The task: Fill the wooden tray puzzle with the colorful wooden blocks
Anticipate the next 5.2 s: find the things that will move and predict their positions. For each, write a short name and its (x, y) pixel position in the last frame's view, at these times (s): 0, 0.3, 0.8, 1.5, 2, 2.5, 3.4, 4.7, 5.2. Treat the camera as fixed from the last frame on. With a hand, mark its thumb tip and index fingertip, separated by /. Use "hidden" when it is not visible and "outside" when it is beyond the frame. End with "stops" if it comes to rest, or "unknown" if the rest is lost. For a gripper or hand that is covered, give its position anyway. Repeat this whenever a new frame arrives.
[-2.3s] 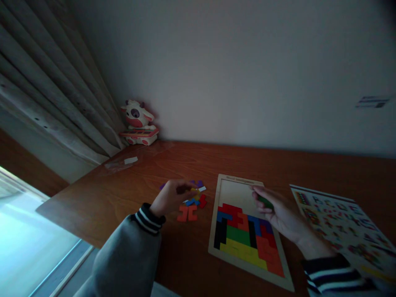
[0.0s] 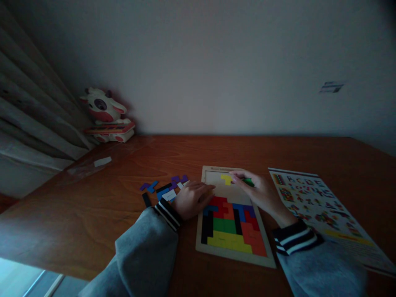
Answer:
yellow T-shaped block: (226, 178) (230, 186) (221, 193) (236, 185) (233, 201) stops
green square block: (247, 181) (250, 188) (242, 193) (252, 187) (247, 195) (247, 185) (228, 190) (236, 184) (234, 187)
left hand: (213, 195)/(216, 189) (212, 197)/(215, 194) (216, 198)/(218, 191) (214, 196)/(218, 192) (212, 198)/(217, 196) (212, 197)/(217, 194) (219, 197)/(219, 186) (218, 199)/(223, 197) (218, 201)/(222, 200)
right hand: (234, 178)/(229, 176) (237, 185)/(232, 182) (227, 191)/(222, 191) (237, 184)/(233, 179) (232, 195)/(228, 195) (244, 182)/(245, 183) (221, 193)/(219, 189) (228, 185)/(225, 184) (228, 189)/(224, 188)

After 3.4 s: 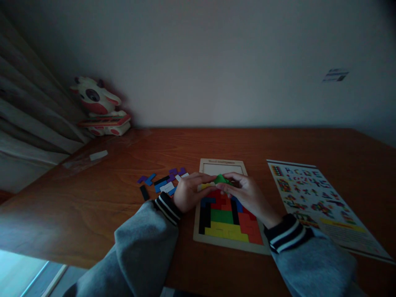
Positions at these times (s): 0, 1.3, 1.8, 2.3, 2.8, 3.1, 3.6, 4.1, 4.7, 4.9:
green square block: (226, 181) (233, 176) (232, 179) (237, 179) (237, 184) (235, 185) (232, 181) (238, 174) stops
left hand: (216, 189)/(217, 178) (215, 190)/(220, 189) (216, 192)/(220, 191) (221, 197)/(227, 194) (220, 198)/(226, 194) (221, 198)/(226, 196) (216, 190)/(220, 187) (188, 172)/(189, 170) (188, 186)/(188, 176) (184, 178)/(189, 175)
right hand: (218, 185)/(217, 180) (226, 177)/(223, 176) (226, 180)/(221, 179) (236, 174)/(234, 176) (236, 178)/(234, 182) (234, 180)/(232, 184) (233, 177)/(231, 180) (237, 174)/(235, 170) (236, 175)/(233, 173) (236, 176)/(233, 173)

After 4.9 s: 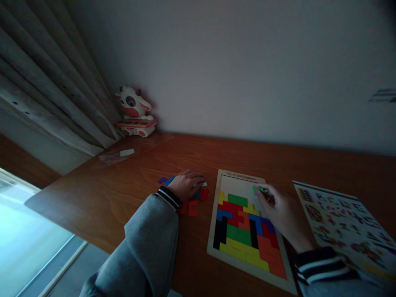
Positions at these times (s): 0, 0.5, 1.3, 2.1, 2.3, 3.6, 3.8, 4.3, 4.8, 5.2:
green square block: (258, 191) (259, 189) (261, 188) (236, 196) (239, 199) (243, 192) (248, 188) (258, 182) (262, 180) (265, 178)
orange U-shaped block: (183, 209) (182, 209) (181, 209) (226, 200) (226, 197) (249, 191) (254, 188) (266, 184) (269, 182) (271, 181)
purple wooden block: (194, 179) (194, 179) (194, 179) (194, 179) (194, 179) (194, 179) (194, 179) (194, 179) (190, 178) (212, 175)
left hand: (202, 185)/(207, 182) (207, 195)/(208, 183) (193, 213)/(192, 199) (234, 208)/(233, 206) (236, 206)/(236, 206) (199, 193)/(199, 185) (186, 195)/(187, 185) (191, 186)/(196, 177) (192, 182)/(194, 175) (210, 179)/(210, 177)
right hand: (258, 192)/(254, 188) (259, 192)/(256, 185) (261, 191)/(258, 183) (244, 198)/(243, 197) (238, 205)/(235, 200) (249, 191)/(245, 192) (254, 186)/(251, 189) (265, 183)/(261, 184) unknown

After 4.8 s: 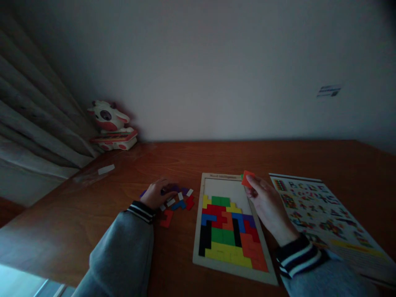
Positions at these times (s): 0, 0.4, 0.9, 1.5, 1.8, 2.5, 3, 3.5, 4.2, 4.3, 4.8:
green square block: (239, 179) (241, 177) (233, 184) (223, 194) (213, 185) (214, 190) (215, 190) (217, 193) (218, 192) (218, 192) (242, 201)
orange U-shaped block: (245, 180) (247, 178) (237, 188) (224, 200) (216, 189) (217, 193) (217, 193) (220, 196) (220, 194) (220, 194) (222, 197)
purple wooden block: (172, 187) (190, 182) (222, 194) (227, 187) (243, 179) (247, 206) (247, 212) (244, 204) (245, 203) (246, 204) (250, 215)
left hand: (177, 191)/(178, 183) (192, 185)/(192, 183) (224, 199)/(226, 197) (221, 195)/(222, 192) (212, 186)/(209, 180) (214, 190)/(211, 187) (216, 191)/(212, 188) (219, 193)/(214, 190) (217, 192)/(213, 190) (218, 192)/(214, 190) (219, 195)/(216, 191)

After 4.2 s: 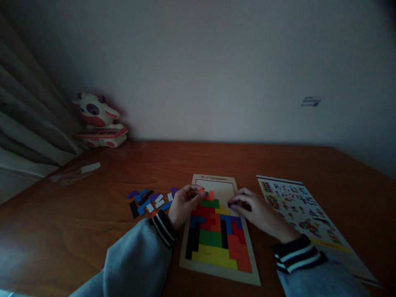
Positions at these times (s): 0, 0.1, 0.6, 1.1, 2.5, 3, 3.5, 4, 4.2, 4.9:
green square block: (207, 194) (207, 194) (229, 203) (230, 195) (230, 206) stops
orange U-shaped block: (209, 196) (209, 195) (211, 198) (212, 198) (230, 187) (226, 189) (220, 192) (228, 188) (230, 189) (227, 194)
purple wooden block: (233, 205) (233, 206) (238, 218) stops
left hand: (206, 193)/(203, 191) (207, 193)/(203, 191) (208, 196)/(205, 193) (210, 197)/(206, 194) (211, 206)/(216, 201) (211, 209)/(214, 205) (197, 188)/(198, 185) (198, 190)/(198, 186) (198, 189)/(198, 186) (203, 200)/(206, 196)
right hand: (231, 205)/(229, 206) (231, 205)/(230, 207) (228, 197)/(225, 198) (232, 194)/(227, 190) (235, 190)/(232, 191) (232, 191)/(230, 189) (228, 195)/(225, 194) (233, 190)/(231, 185) (235, 190)/(232, 184) (233, 192)/(226, 188)

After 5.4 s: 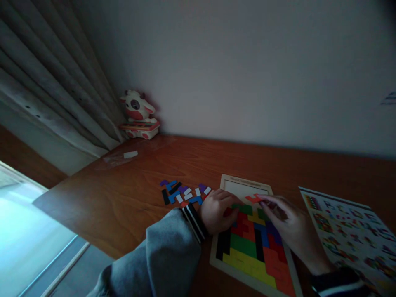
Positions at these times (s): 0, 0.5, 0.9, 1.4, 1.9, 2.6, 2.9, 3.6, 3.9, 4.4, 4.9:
orange U-shaped block: (254, 199) (258, 195) (257, 196) (256, 196) (254, 197) (257, 195) (261, 192) (281, 197) (280, 198) (280, 198) hidden
black bar block: (175, 188) (175, 188) (175, 188) (175, 188) (175, 188) (177, 187) (179, 184) (180, 184) (181, 188) (183, 187) (231, 187)
left hand: (238, 210)/(245, 206) (184, 194)/(188, 188) (165, 208)/(168, 192) (169, 204)/(172, 194) (164, 194)/(172, 187) (179, 189)/(179, 187) (177, 189)/(180, 184) (176, 188)/(184, 183) (179, 189)/(188, 186) (181, 190)/(189, 186) (230, 191)/(234, 187)
right hand: (263, 205)/(259, 199) (265, 206)/(263, 200) (265, 206)/(262, 200) (263, 207)/(260, 201) (261, 209)/(259, 202) (264, 207)/(263, 200) (270, 204)/(269, 198) (284, 201)/(283, 201) (282, 199)/(280, 199) (280, 199)/(278, 198) (253, 193)/(247, 186)

